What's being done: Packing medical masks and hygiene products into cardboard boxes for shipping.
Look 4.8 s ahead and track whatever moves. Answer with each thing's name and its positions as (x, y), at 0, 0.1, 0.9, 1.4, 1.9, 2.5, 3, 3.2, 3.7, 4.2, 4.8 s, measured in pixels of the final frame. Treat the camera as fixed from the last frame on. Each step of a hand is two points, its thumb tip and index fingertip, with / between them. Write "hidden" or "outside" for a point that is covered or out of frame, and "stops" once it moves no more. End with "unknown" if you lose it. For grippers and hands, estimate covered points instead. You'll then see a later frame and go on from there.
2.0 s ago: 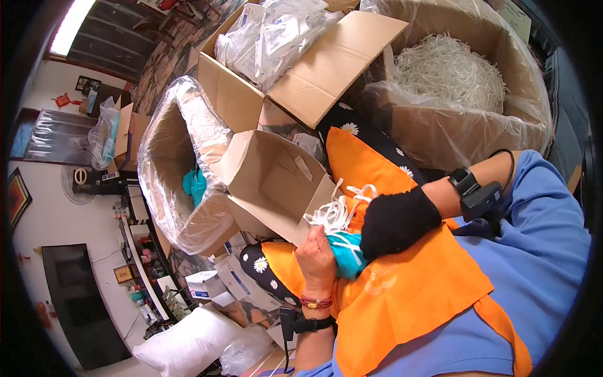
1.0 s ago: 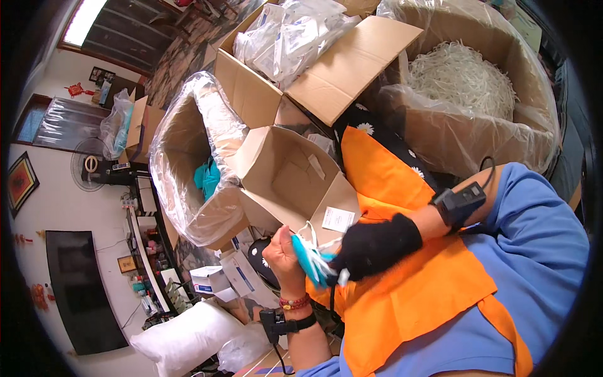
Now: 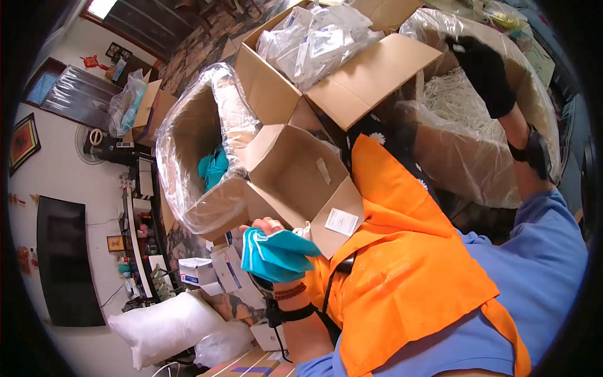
stack of teal masks: (275, 254) (284, 252) (342, 252) (360, 258) (365, 256) (364, 255) (351, 246) (348, 242) (344, 252) (320, 259) (264, 239)
bunch of white elastic straps: (456, 46) (459, 72) hidden hidden hidden hidden hidden hidden hidden hidden hidden
bunch of white elastic straps: (300, 232) (306, 226) (360, 220) (357, 217) (368, 195) (363, 195) (357, 216) (353, 216) (316, 196) (324, 235) (403, 78)
left hand: (241, 235)/(262, 231) (245, 231)/(268, 229) (304, 222)/(316, 210) (345, 225)/(338, 228) (346, 231)/(349, 229) (342, 220)/(344, 224) (328, 215)/(331, 221) (323, 210)/(327, 218) (320, 215)/(322, 226) (295, 217)/(302, 233) (245, 235)/(259, 229)
right hand: (455, 60)/(454, 50) (464, 77)/(466, 67) (361, 250)/(352, 236) (356, 230)/(356, 211) (382, 236)/(361, 224) (374, 231)/(373, 227) (385, 253)/(384, 251) (385, 256)/(383, 253) (323, 208)/(310, 200) (335, 254)/(334, 247) (409, 90)/(399, 77)

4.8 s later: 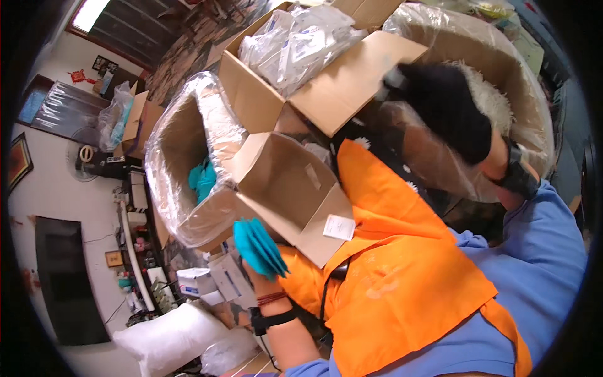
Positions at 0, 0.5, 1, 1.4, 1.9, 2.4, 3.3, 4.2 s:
stack of teal masks: (258, 248) (177, 187) (207, 181) hidden hidden hidden hidden hidden
empty white carton with brown interior: (290, 190) (290, 190) (290, 190) (290, 190) (283, 185) (292, 221) (221, 196) (175, 285)
left hand: (239, 245)/(253, 238) (171, 202)/(176, 192) (212, 198)/(213, 198) (292, 227)/(286, 236) (197, 266)/(195, 256) (280, 236)/(272, 227) (264, 256)/(236, 237) (195, 316)/(183, 308)
right hand: (398, 94)/(386, 81) (478, 119)/(478, 99) (476, 95)/(478, 89) (358, 165)/(352, 156) (342, 153)/(329, 142) (349, 165)/(334, 144) (236, 213)/(232, 185) (298, 235)/(290, 227)

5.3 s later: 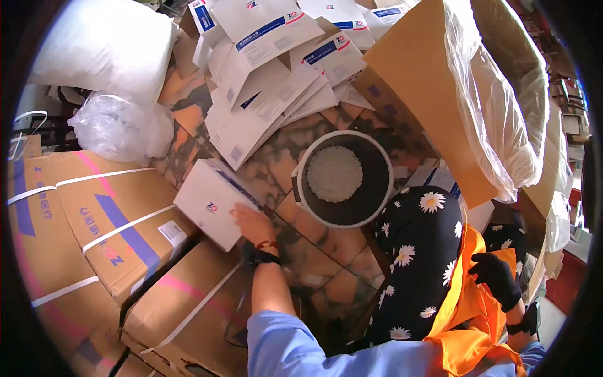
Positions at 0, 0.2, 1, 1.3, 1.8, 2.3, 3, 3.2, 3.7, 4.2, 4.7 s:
white box full of mask packets: (217, 203) (245, 208) (270, 213) (287, 222) (354, 254) (539, 313) (538, 302) (518, 283) (528, 282) (516, 264) (511, 260)
left hand: (254, 213)/(231, 204) (284, 223)/(265, 210) (285, 243)/(278, 232) (264, 210)/(261, 202) (185, 167)/(185, 169) unknown
right hand: (480, 272)/(475, 260) (479, 272)/(474, 260) (481, 284)/(477, 268) (473, 290)/(471, 275) (475, 292)/(474, 280) (518, 288)/(524, 262) (514, 279)/(513, 265) (495, 269)/(490, 263) (489, 270)/(486, 271) (494, 252)/(493, 246) (488, 247)/(487, 243)

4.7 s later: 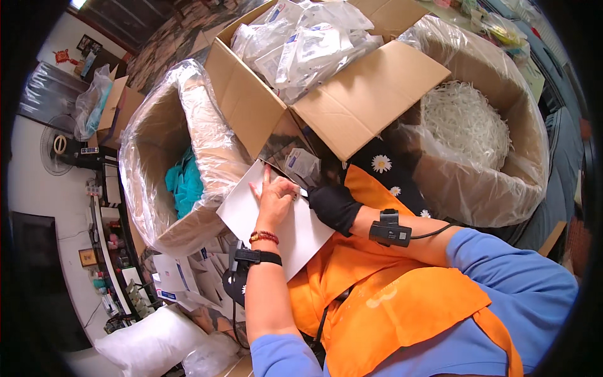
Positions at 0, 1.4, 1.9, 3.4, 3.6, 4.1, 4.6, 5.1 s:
white box full of mask packets: (283, 221) (283, 219) (283, 215) (285, 210) (289, 206) (284, 207) (292, 204) (282, 212)
left hand: (295, 197)/(297, 193) (248, 206)/(241, 212) (190, 271)/(165, 250) (260, 201)/(235, 182) (263, 199)/(240, 179) (224, 161)/(213, 157) (246, 161)/(248, 168) (264, 219)/(251, 200)
right hand: (311, 201)/(310, 199) (312, 197)/(315, 195) (315, 185)/(318, 175) (333, 255)/(318, 245) (342, 257)/(322, 244) (329, 256)/(324, 245) (324, 266)/(322, 252) (320, 268)/(315, 254)

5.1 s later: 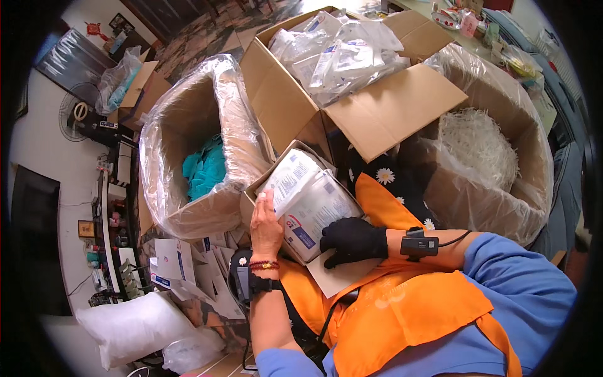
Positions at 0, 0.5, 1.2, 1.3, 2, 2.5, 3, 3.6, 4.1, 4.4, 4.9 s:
white box full of mask packets: (304, 204) (301, 191) stops
teal mask in plastic packet: (317, 217) (314, 232) (345, 253) (348, 256) (358, 273) (368, 277) (356, 277) (353, 282) (339, 279) stops
teal mask in plastic packet: hidden (314, 212) (314, 212) (314, 212) (314, 212) (314, 212) (314, 212) (314, 212) (330, 245) (347, 235) (357, 221)
left hand: (284, 209)/(276, 189) (300, 244)/(289, 234) (315, 246)/(306, 244) (317, 248)/(309, 247) (323, 260)/(323, 268) (321, 259)/(324, 264) (316, 267)/(327, 270) (305, 255)/(286, 254) (305, 244)/(307, 250) (306, 243)/(304, 251) (281, 219)/(269, 210)
right hand: (332, 264)/(329, 250) (342, 224)/(327, 208) (341, 220)/(337, 216) (343, 226)/(341, 223) (340, 268)/(336, 264) (362, 318)/(365, 310) (343, 269)/(344, 264) (363, 311)/(354, 299) (322, 250)/(321, 243) (335, 273)/(336, 269) (329, 264)/(335, 252)

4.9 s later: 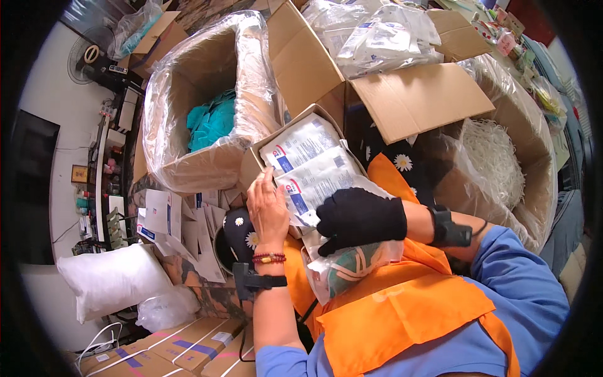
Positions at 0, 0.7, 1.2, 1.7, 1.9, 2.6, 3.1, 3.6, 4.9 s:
teal mask in plastic packet: (363, 203) (339, 229) (339, 229) (339, 229) (339, 229) hidden hidden hidden hidden
teal mask in plastic packet: (318, 184) (310, 186) (342, 224) (325, 217) (325, 217) hidden hidden hidden hidden
teal mask in plastic packet: hidden hidden (323, 187) (319, 182) (310, 198) (341, 215) (331, 222) (335, 226) hidden
teal mask in plastic packet: hidden hidden hidden hidden hidden (319, 177) (319, 177) (317, 180) (335, 230)
left hand: (282, 187)/(270, 175) (297, 206)/(294, 211) (290, 205)/(285, 208) (294, 195)/(289, 192) (292, 202)/(290, 205) (297, 214)/(292, 207) (289, 181)/(284, 164) (299, 207)/(297, 207) (306, 187)/(307, 188)
right hand: (325, 243)/(334, 231) (309, 208)/(314, 203) (329, 269)/(332, 263) (303, 201)/(293, 180) (308, 199)/(308, 192) (332, 257)/(331, 251) (319, 233)/(315, 213) (312, 205)/(316, 201) (319, 209)/(318, 204)

